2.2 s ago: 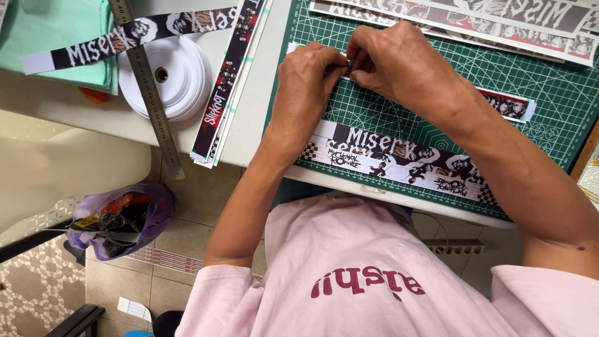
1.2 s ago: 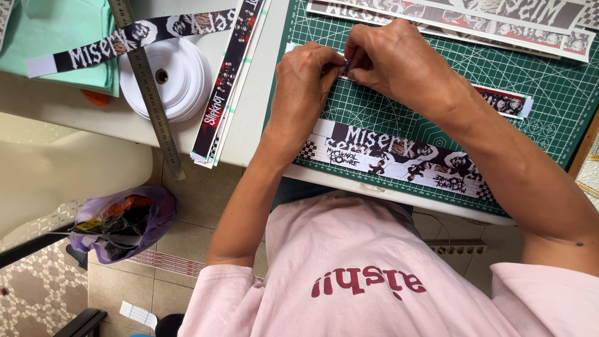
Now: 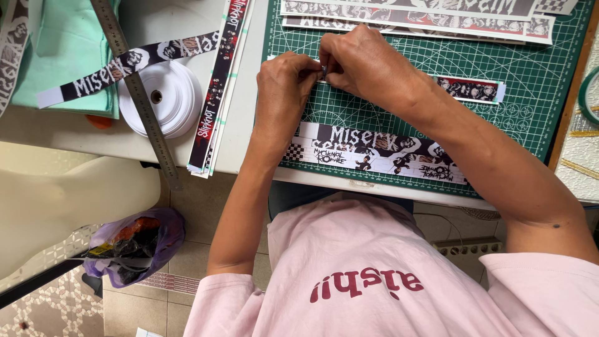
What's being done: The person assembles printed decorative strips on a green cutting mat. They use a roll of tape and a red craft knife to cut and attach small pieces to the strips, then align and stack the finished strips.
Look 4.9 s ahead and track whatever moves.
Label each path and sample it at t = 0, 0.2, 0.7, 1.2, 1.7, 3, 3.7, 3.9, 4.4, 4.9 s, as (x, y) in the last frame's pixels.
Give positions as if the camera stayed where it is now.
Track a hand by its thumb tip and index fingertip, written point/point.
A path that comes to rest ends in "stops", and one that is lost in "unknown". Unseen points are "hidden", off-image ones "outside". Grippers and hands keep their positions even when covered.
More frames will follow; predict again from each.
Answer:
dark red and black skull-print strip: (386, 80) (387, 80) (422, 87) (419, 87) (394, 76) (394, 76) (394, 76) (390, 77) (400, 79) (407, 94)
left hand: (318, 71)/(320, 66) (319, 70)/(320, 66) (325, 74)/(325, 65) (325, 73)/(327, 64) (301, 37)/(298, 39) (364, 4)/outside (361, 5)/outside (361, 4)/outside (361, 2)/outside (413, 19)/(419, 11)
right hand: (327, 73)/(327, 63) (327, 73)/(327, 62) (331, 73)/(330, 61) (329, 72)/(329, 61) (526, 67)/(524, 63) (510, 118)/(538, 86) (500, 104)/(507, 88) (485, 107)/(504, 91) (492, 105)/(515, 94) (531, 85)/(570, 47)

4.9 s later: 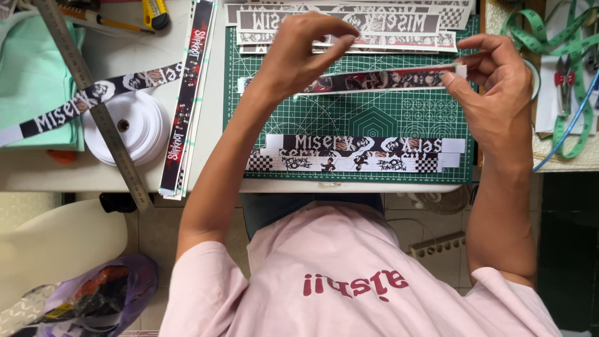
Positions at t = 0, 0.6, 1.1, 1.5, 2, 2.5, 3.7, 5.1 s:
dark red and black skull-print strip: (354, 82) (469, 30) outside outside outside outside outside outside
left hand: (352, 43)/(356, 38) outside outside outside outside outside outside (377, 18)/(379, 1)
right hand: (446, 78)/(463, 47) outside outside outside outside outside outside (414, 39)/(420, 32)

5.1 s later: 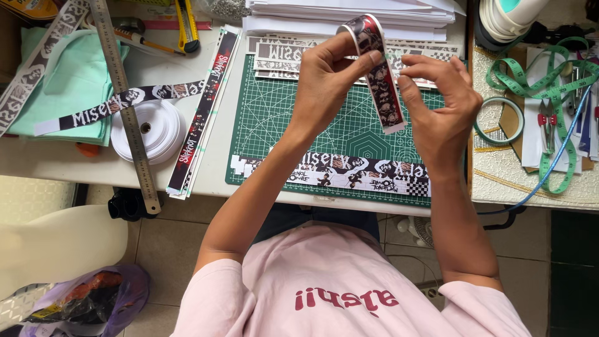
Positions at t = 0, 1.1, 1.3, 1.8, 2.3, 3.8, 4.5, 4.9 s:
dark red and black skull-print strip: (365, 30) (373, 35) (376, 38) (375, 41) (366, 69) (354, 109) (350, 110) (334, 109)
left hand: (377, 60)/(379, 51) (380, 71)/(383, 55) (382, 74)/(384, 57) (379, 78)/(384, 60) (325, 36)/(356, 30) (304, 88)/(311, 95) (301, 90)/(310, 98) (288, 99)/(299, 99)
right hand: (402, 75)/(406, 71) (391, 72)/(393, 66) (394, 73)/(393, 68) (388, 77)/(388, 69) (405, 104)/(404, 103) (396, 123)/(398, 120) (397, 123)/(397, 122) (390, 119)/(390, 116)

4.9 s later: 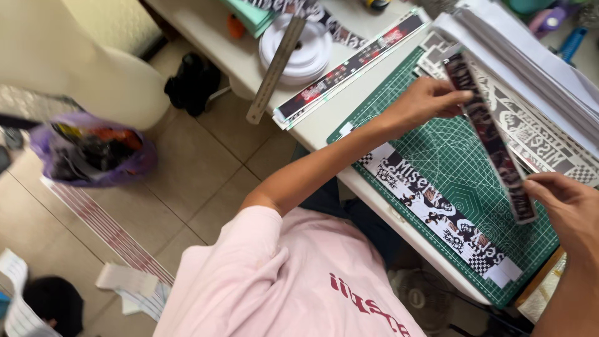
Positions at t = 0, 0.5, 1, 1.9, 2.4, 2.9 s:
dark red and black skull-print strip: (489, 134) (400, 142) (346, 81) (333, 81) (341, 82) (368, 75)
left hand: (469, 94)/(469, 100) (319, 139)/(330, 141) (281, 119)/(300, 123) (291, 112)/(308, 109) (302, 111)/(321, 115) (395, 152)/(402, 141)
right hand: (529, 184)/(529, 181) (473, 143)/(469, 135) (413, 37)/(413, 24) (494, 216)/(497, 210) (520, 242)/(526, 233) (513, 256)/(518, 249)

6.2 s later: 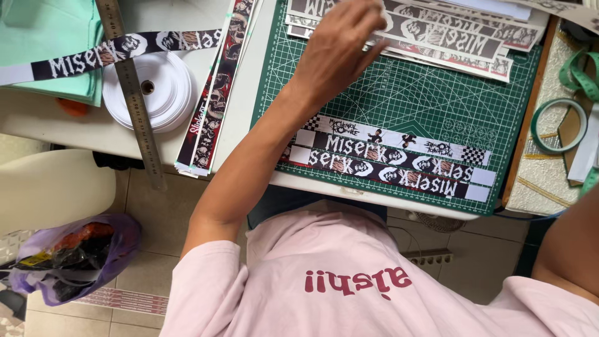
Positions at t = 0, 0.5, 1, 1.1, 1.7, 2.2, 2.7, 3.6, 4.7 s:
pale checker-ended paper strip with mirrored print: (562, 7) (480, 64) (383, 93) (382, 97) (393, 102) stops
white My Chemical Romance checkered ribbon: (391, 139) (391, 139) (391, 139) (391, 139) (391, 139) (394, 133) (399, 129) (419, 113) (396, 108)
left hand: (389, 45)/(379, 21) (353, 55)/(348, 43) (324, 75)/(324, 60) (324, 76)/(325, 62) (311, 60)/(316, 48) (321, 97)/(323, 82) (327, 122)/(328, 105) (347, 96)/(337, 94) (311, 71)/(313, 60)
right hand: (526, 81)/(539, 73) (510, 106)/(516, 101) (507, 127)/(515, 116) (496, 142)/(505, 130) (470, 161)/(483, 147) (482, 162)/(497, 150) (504, 152)/(505, 151) (524, 135)/(525, 127) (485, 140)/(487, 134)

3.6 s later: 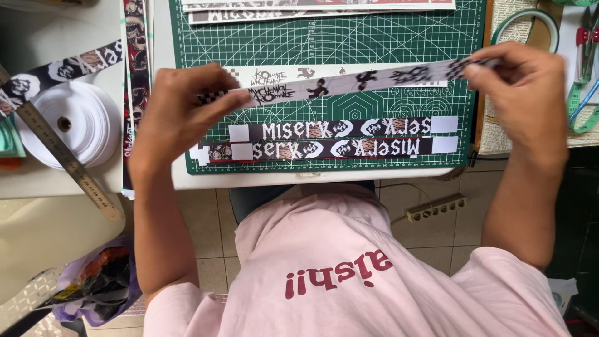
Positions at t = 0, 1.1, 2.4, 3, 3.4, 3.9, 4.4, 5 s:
white My Chemical Romance checkered ribbon: (339, 84) (324, 80) (325, 79) (323, 83) (327, 84) (316, 92) stops
left hand: (250, 94)/(243, 93) (217, 72)/(214, 60) (246, 122)/(213, 88) (244, 123)/(217, 93) (284, 121)/(263, 90) (388, 158)/(373, 104) (386, 158)/(368, 107) (387, 157)/(367, 108)
right hand: (473, 68)/(472, 58) (438, 83)/(438, 75) (437, 101)/(442, 85) (430, 100)/(434, 78) (430, 92)/(438, 61) (427, 74)/(426, 64) (424, 70)/(424, 64) (422, 71)/(423, 62)

